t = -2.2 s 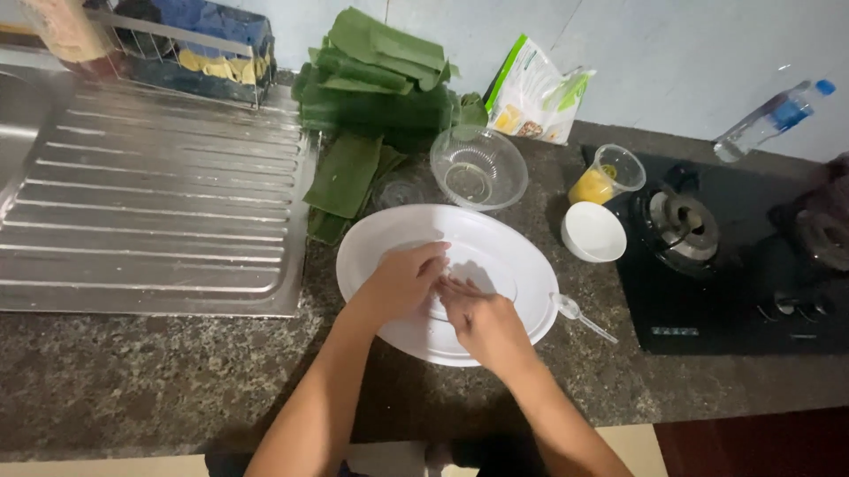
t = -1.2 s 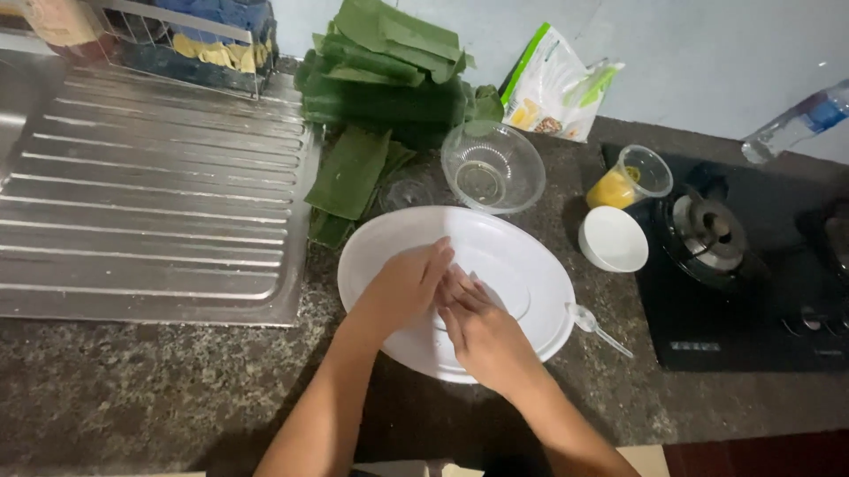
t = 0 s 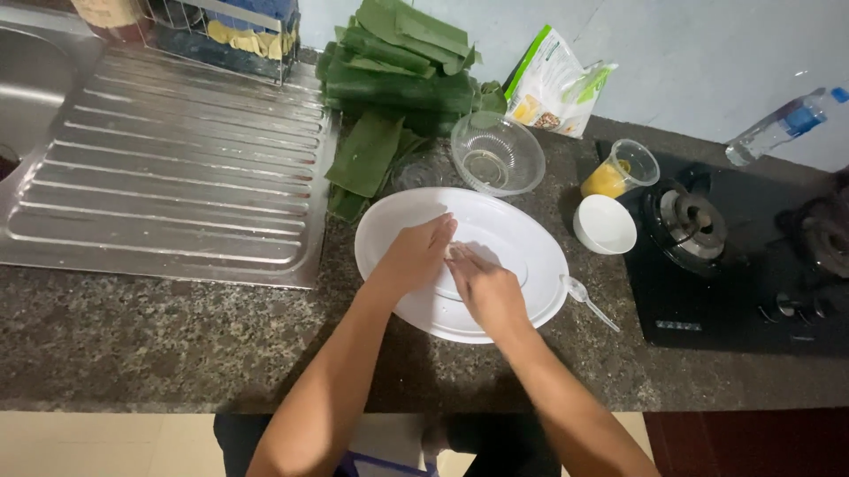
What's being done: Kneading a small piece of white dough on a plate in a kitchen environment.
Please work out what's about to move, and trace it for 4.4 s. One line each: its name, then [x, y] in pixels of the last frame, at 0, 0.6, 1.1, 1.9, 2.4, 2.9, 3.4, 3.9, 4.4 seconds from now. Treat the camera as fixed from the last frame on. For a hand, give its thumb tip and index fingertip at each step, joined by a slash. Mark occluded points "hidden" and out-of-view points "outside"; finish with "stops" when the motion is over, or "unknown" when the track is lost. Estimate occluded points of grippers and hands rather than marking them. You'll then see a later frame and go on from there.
small piece of white dough: [450, 252] [463, 263] [460, 260] [483, 241] [477, 244] [485, 229] [437, 220] [446, 228] [427, 230]
left hand: [454, 221]/[450, 217] [458, 226]/[455, 226] [460, 230]/[454, 232] [463, 229]/[460, 231] [456, 254]/[456, 249] [459, 260]/[455, 249] [453, 276]/[451, 268] [459, 279]/[459, 272] [462, 289]/[453, 281]
right hand: [450, 268]/[448, 256] [475, 258]/[471, 250] [466, 283]/[454, 270] [495, 256]/[489, 246] [479, 259]/[478, 246] [497, 248]/[487, 241] [449, 236]/[453, 244] [459, 231]/[450, 229] [434, 230]/[428, 236]

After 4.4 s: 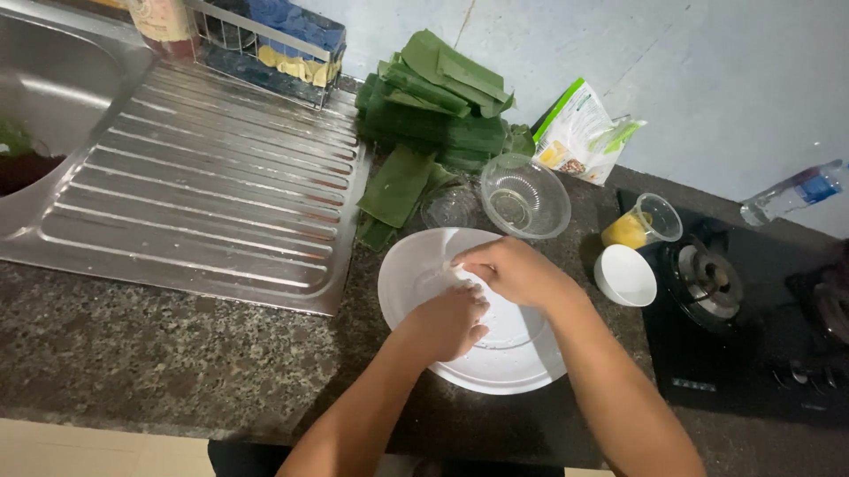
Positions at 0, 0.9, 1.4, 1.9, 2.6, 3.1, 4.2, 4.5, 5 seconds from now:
small piece of white dough: [455, 266] [435, 273] [449, 267] [443, 268] [464, 296] hidden hidden hidden [499, 301]
left hand: [482, 327]/[472, 318] [400, 239]/[408, 229] [405, 235]/[405, 228] [407, 231]/[408, 228] [408, 232]/[410, 229] [408, 230]/[413, 229] [414, 240]/[412, 235] [460, 323]/[461, 301] [476, 330]/[465, 299]
right hand: [462, 267]/[455, 272] [448, 276]/[428, 273] [462, 270]/[446, 267] [458, 267]/[441, 264] [479, 296]/[452, 299] [442, 288]/[433, 284] [479, 336]/[464, 312] [481, 344]/[467, 314] [518, 306]/[506, 293]

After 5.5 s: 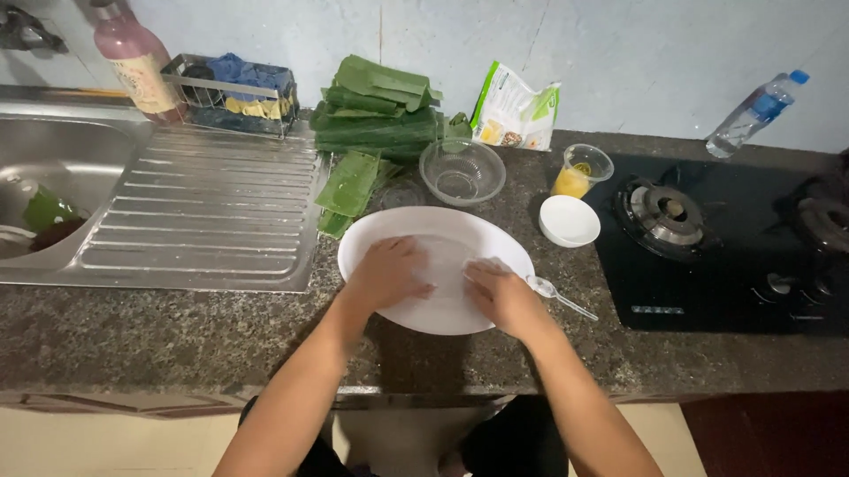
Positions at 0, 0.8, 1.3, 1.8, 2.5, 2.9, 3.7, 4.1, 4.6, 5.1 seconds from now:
small piece of white dough: [470, 273] [468, 265] [465, 265] [455, 268] [457, 267] [457, 270] [457, 270] [448, 275] [445, 272] [445, 267]
left hand: [436, 287]/[425, 261] [446, 284]/[432, 253] [447, 302]/[425, 280] [462, 308]/[440, 280] [467, 298]/[443, 269] [467, 296]/[446, 268] [450, 290]/[435, 269] [447, 294]/[443, 272] [432, 275]/[431, 248] [417, 254]/[420, 257]
right hand: [468, 287]/[460, 270] [462, 278]/[464, 264] [469, 275]/[463, 261] [470, 282]/[462, 268] [459, 278]/[456, 259] [460, 285]/[451, 269] [450, 290]/[448, 266] [450, 283]/[443, 264] stops

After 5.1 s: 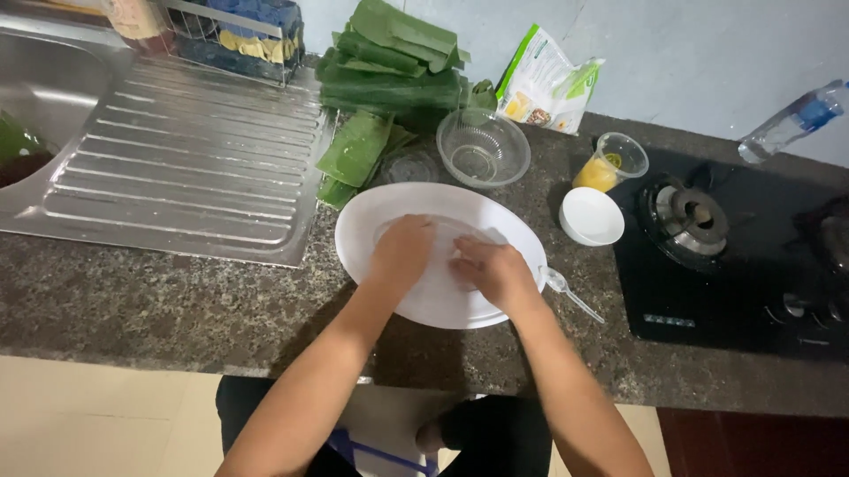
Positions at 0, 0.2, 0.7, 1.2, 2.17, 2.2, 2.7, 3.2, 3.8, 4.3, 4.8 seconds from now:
small piece of white dough: [456, 253] [454, 248] [461, 241] [462, 246] [464, 241] [465, 239] [455, 250] [459, 244] [462, 241] [469, 234] [462, 220]
left hand: [427, 234]/[428, 237] [436, 241]/[434, 249] [437, 245]/[441, 242] [453, 240]/[453, 234] [463, 259]/[461, 238] [462, 257]/[461, 237] [454, 214]/[455, 212] [454, 234]/[460, 232] [463, 256]/[462, 229] [464, 245]/[470, 221] [468, 224]/[467, 201]
right hand: [457, 265]/[456, 244] [456, 255]/[452, 242] [468, 245]/[467, 232] [472, 229]/[457, 233] [469, 240]/[454, 241] [469, 239]/[455, 241] [458, 250]/[449, 238] [452, 239]/[447, 231] [480, 224]/[454, 224] [486, 233]/[467, 234] [491, 220]/[455, 223]

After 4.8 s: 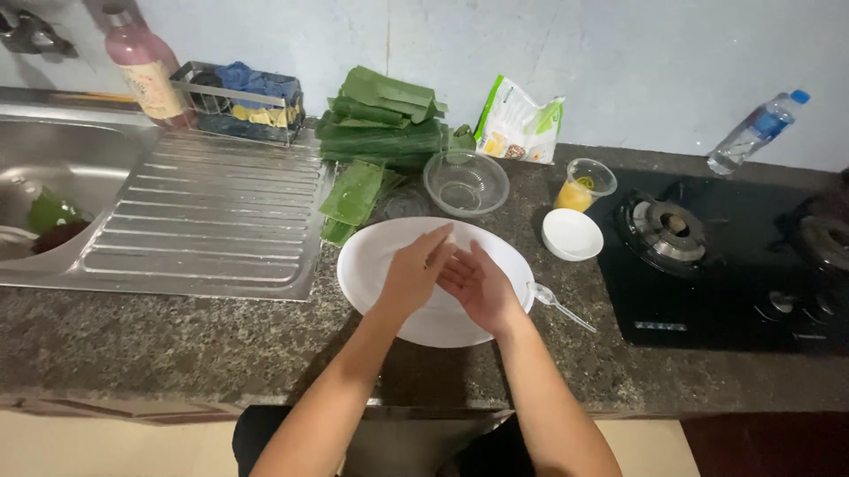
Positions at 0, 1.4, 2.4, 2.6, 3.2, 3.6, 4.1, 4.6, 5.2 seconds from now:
small piece of white dough: [448, 244] [459, 261] [456, 258] [452, 261] [425, 251] [409, 245] [409, 256] [402, 254] [399, 260]
left hand: [452, 246]/[452, 227] [459, 273]/[463, 243] [459, 273]/[463, 255] [463, 276]/[455, 243] [425, 224]/[443, 234] [395, 220]/[422, 243] [395, 227]/[415, 250] [413, 251]/[419, 249] [401, 261]/[413, 253]
right hand: [474, 241]/[444, 248] [459, 249]/[450, 257] [453, 258]/[444, 260] [451, 255]/[445, 257] [430, 275]/[422, 243] [485, 270]/[480, 252] [459, 294]/[450, 286] [469, 309]/[472, 282] [455, 346]/[478, 293]

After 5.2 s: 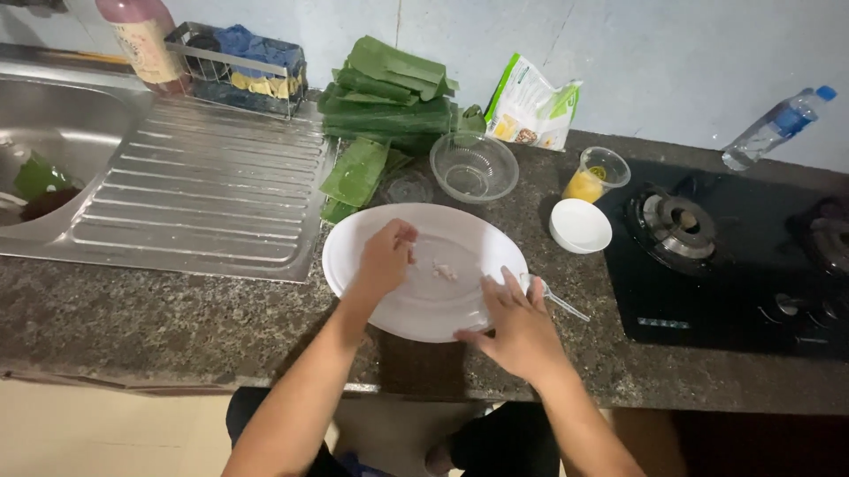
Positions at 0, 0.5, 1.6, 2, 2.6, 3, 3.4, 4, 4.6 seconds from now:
small piece of white dough: [402, 245] hidden [416, 268] [419, 267] [416, 268] [413, 262] [407, 258] [410, 254] [395, 254]
left hand: [404, 246]/[416, 238] [402, 271]/[405, 270] [414, 267]/[418, 267] [412, 270]/[418, 256] [408, 265]/[419, 262] [408, 263]/[417, 260] [407, 263]/[419, 254] [401, 261]/[420, 256] [397, 266]/[410, 253]
right hand: [457, 336]/[482, 283] [449, 337]/[468, 281] [426, 316]/[430, 279] [420, 300]/[437, 251] [429, 277]/[431, 244] [427, 280]/[432, 244] [426, 311]/[437, 258] [419, 285]/[429, 245] [430, 276]/[442, 236]

